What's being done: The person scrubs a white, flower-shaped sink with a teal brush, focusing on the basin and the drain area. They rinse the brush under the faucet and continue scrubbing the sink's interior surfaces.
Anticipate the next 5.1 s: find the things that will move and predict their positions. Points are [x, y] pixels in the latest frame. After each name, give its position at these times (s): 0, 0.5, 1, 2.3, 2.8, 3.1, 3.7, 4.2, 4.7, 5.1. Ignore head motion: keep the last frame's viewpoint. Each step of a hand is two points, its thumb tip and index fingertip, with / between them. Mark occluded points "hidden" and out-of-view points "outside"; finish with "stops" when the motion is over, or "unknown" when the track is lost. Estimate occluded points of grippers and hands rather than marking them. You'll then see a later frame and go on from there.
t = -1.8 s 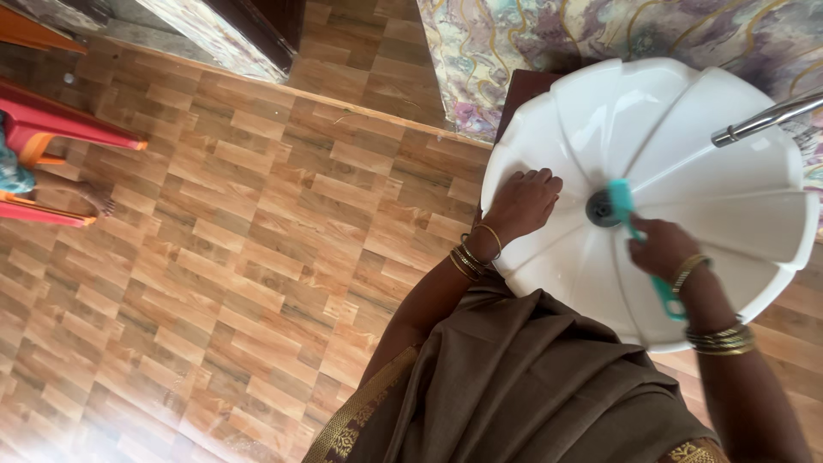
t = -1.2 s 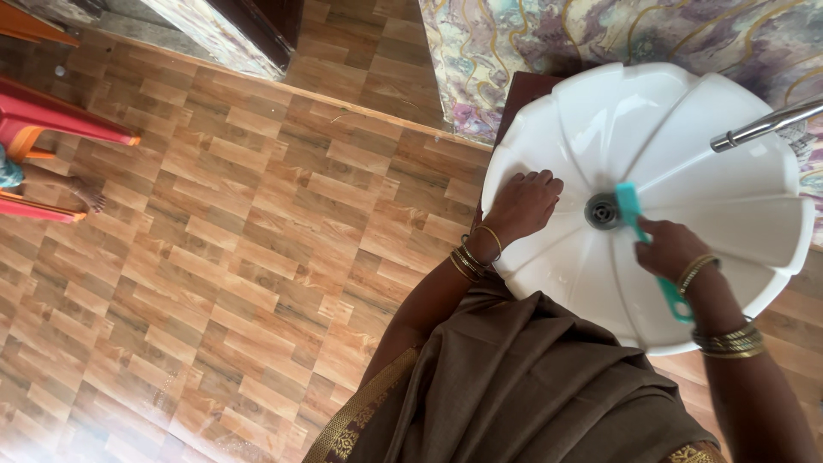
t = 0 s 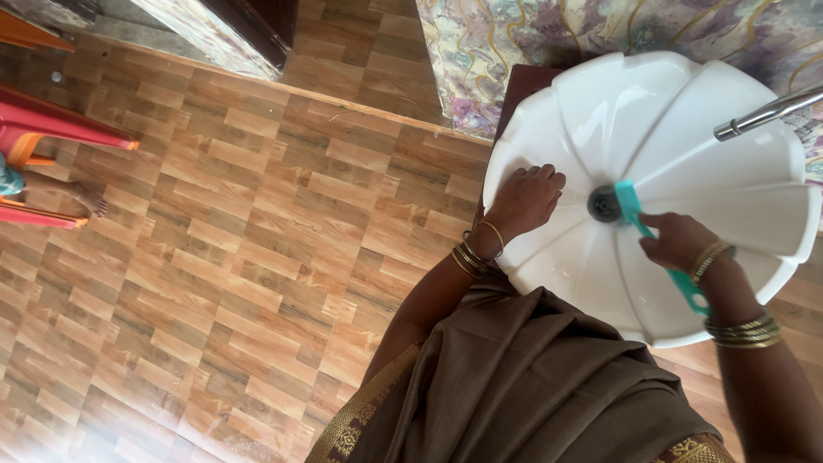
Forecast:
teal scrub brush: [657, 244] [648, 255] [654, 243] [580, 263] [574, 258] [624, 265] [617, 242] [610, 237] [617, 245] [622, 236]
left hand: [556, 194]/[554, 188] [560, 195]/[557, 190] [560, 197]/[556, 192] [572, 191]/[567, 179] [575, 192]/[572, 177] [576, 191]/[574, 176] [573, 193]/[572, 178] [572, 196]/[571, 180] stops
right hand: [639, 241]/[632, 216] [632, 252]/[621, 229] [640, 241]/[637, 217] [568, 258]/[566, 226] [562, 253]/[560, 220] [607, 256]/[609, 225] [611, 240]/[603, 210] [601, 229]/[601, 195] [614, 240]/[616, 211] [619, 232]/[626, 207]

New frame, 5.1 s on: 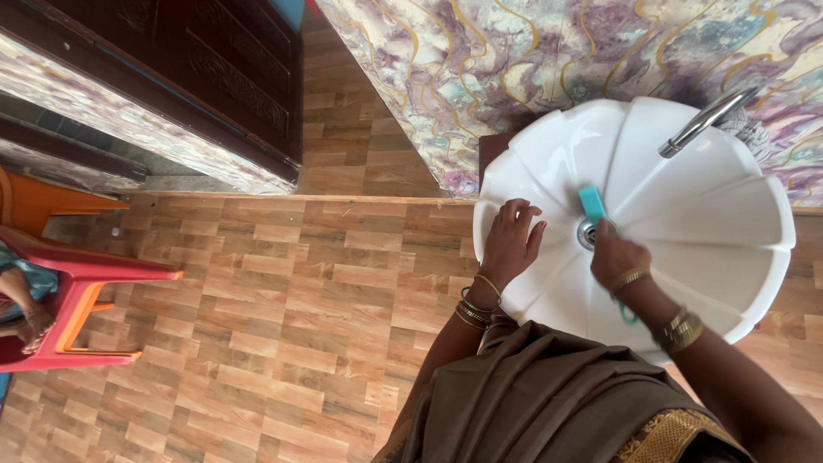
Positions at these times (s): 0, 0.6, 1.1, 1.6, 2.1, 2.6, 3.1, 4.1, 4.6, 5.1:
teal scrub brush: [608, 252] [609, 254] [626, 273] [622, 274] [620, 267] [627, 277] [631, 283] [652, 322] [655, 334] [635, 332]
left hand: [543, 226]/[537, 213] [543, 230]/[540, 219] [546, 238]/[542, 229] stops
right hand: [604, 249]/[605, 225] [606, 247]/[605, 213] [616, 267]/[615, 234] [619, 268]/[619, 235] [617, 263]/[623, 233] [624, 270]/[629, 243] [628, 274]/[634, 249] [640, 317]/[645, 312] [643, 328]/[644, 321] [616, 323]/[609, 306]

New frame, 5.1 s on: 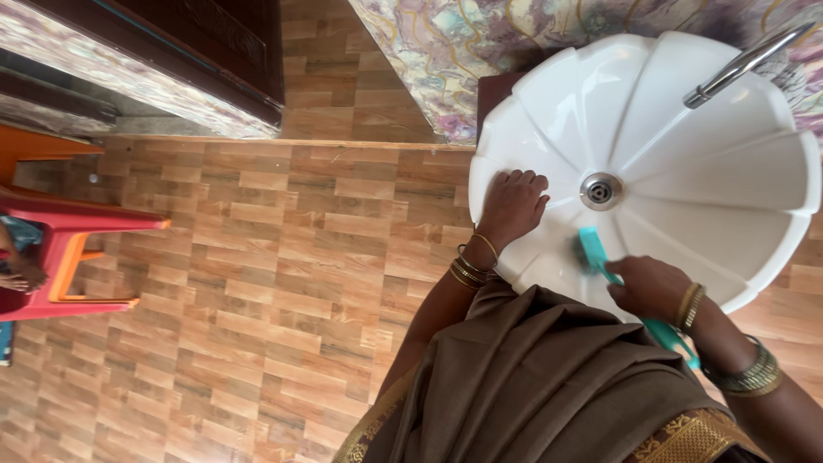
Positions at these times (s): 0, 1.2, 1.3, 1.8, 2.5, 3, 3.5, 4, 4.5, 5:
teal scrub brush: [634, 296] [623, 236] [596, 235] [600, 231] [578, 169] [608, 159] [643, 168] [692, 181] [701, 198] [697, 240]
left hand: [546, 199]/[541, 191] [541, 179]/[540, 171] [540, 179]/[540, 171] [541, 178]/[539, 164] [538, 180]/[536, 165] [551, 190]/[547, 176] [553, 200]/[549, 187] stops
right hand: [614, 287]/[608, 269] [600, 231]/[601, 212] [580, 228]/[578, 206] [583, 225]/[582, 204] [573, 180]/[573, 149] [597, 166]/[604, 135] [627, 180]/[640, 138] [683, 182]/[697, 138] [693, 197]/[706, 163] [681, 231]/[690, 211]

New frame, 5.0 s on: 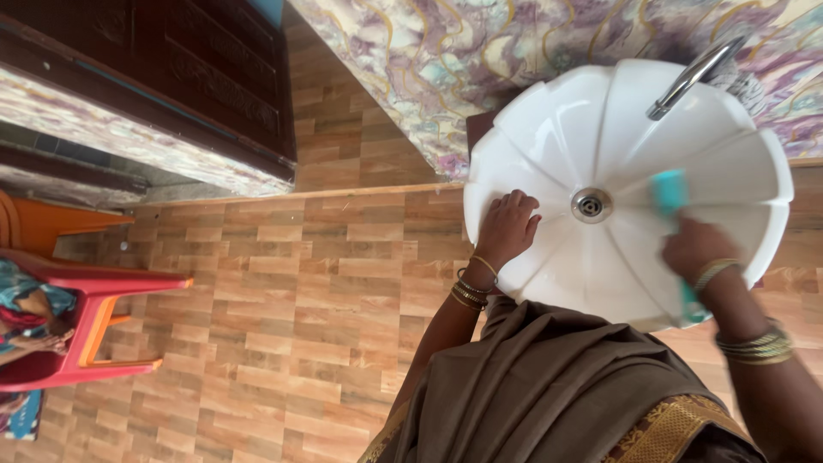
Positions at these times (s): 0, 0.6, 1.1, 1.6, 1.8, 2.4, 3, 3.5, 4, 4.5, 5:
teal scrub brush: [683, 244] [714, 270] [677, 293] [637, 282] [624, 282] [601, 263] [627, 246] [609, 248] [604, 237] [598, 239] [624, 241]
left hand: [539, 217]/[535, 207] [537, 215]/[533, 206] [537, 212]/[532, 205] [536, 212]/[531, 203] [535, 213]/[530, 205] [537, 208]/[534, 202] [540, 205]/[535, 198] [534, 197]/[529, 183] [532, 196]/[525, 182] [539, 203]/[530, 191] [541, 207]/[531, 194]
right hand: [666, 237]/[673, 217] [690, 260]/[696, 238] [654, 284]/[652, 263] [614, 276]/[612, 259] [598, 272]/[598, 250] [586, 255]/[582, 237] [610, 241]/[608, 214] [596, 243]/[589, 216] [591, 238]/[585, 215] [591, 240]/[589, 201] [613, 245]/[597, 210]

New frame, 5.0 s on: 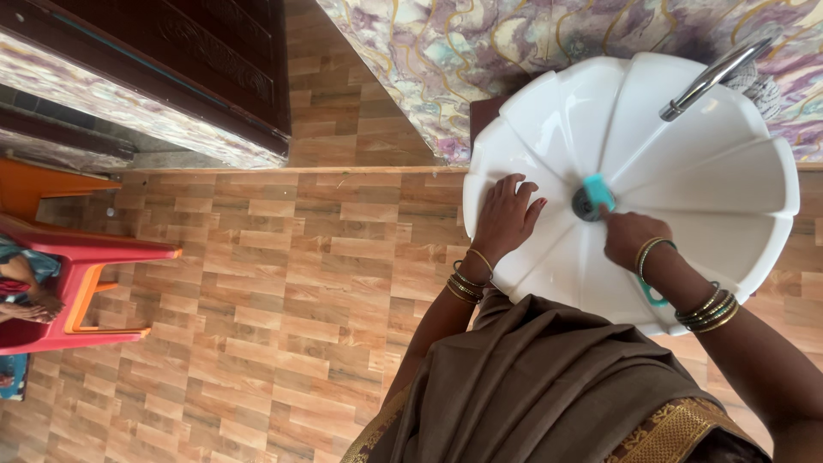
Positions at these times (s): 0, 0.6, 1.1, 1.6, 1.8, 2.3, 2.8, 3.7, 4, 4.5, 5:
teal scrub brush: [622, 240] [672, 237] [663, 243] [666, 247] [613, 236] [675, 188] [666, 194] [606, 183] [597, 178] [591, 202] [584, 219]
left hand: [542, 203]/[533, 189] [544, 204]/[535, 190] [544, 206]/[534, 193] [543, 206]/[532, 194] [544, 206]/[533, 194] [544, 208]/[534, 197] [543, 206]/[533, 195] [543, 209]/[532, 200] [544, 214]/[532, 206] stops
right hand: [611, 244]/[597, 208] [665, 231]/[659, 198] [654, 245]/[646, 204] [652, 244]/[648, 206] [602, 238]/[593, 204] [663, 185]/[677, 140] [653, 190]/[657, 150] [598, 192]/[604, 144] [582, 178]/[582, 141] [575, 201]/[578, 163] [572, 221]/[563, 179]

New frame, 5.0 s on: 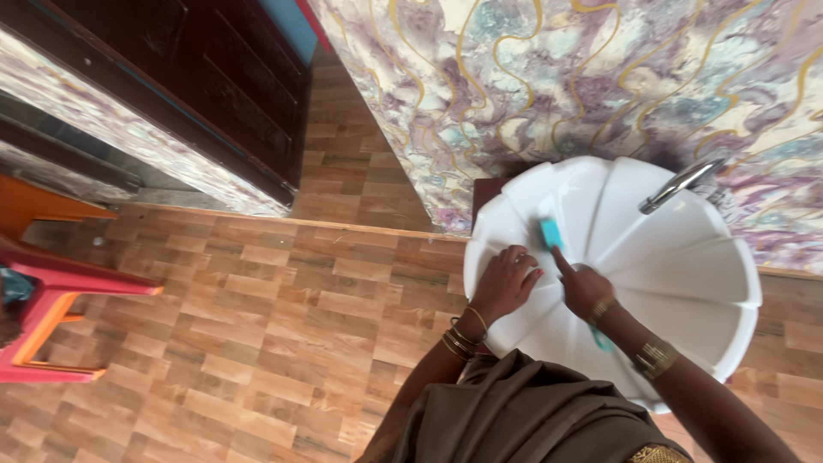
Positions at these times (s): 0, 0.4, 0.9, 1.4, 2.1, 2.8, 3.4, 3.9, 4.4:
teal scrub brush: [574, 283] [580, 303] [583, 307] [588, 308] [574, 294] [549, 317] [610, 320] [673, 271] [683, 237]
left hand: [540, 274]/[532, 266] [536, 267]/[529, 253] [531, 266]/[526, 255] [530, 264]/[525, 252] [533, 264]/[527, 253] [533, 262]/[529, 249] [538, 263]/[535, 251] [579, 249]/[579, 235] [674, 173]/[684, 153]
right hand: [562, 283]/[556, 244] [571, 302]/[558, 264] [573, 303]/[557, 267] [575, 305]/[561, 272] [564, 295]/[551, 261] [534, 312]/[528, 278] [599, 320]/[586, 285] [657, 268]/[680, 233] [675, 225]/[705, 193]

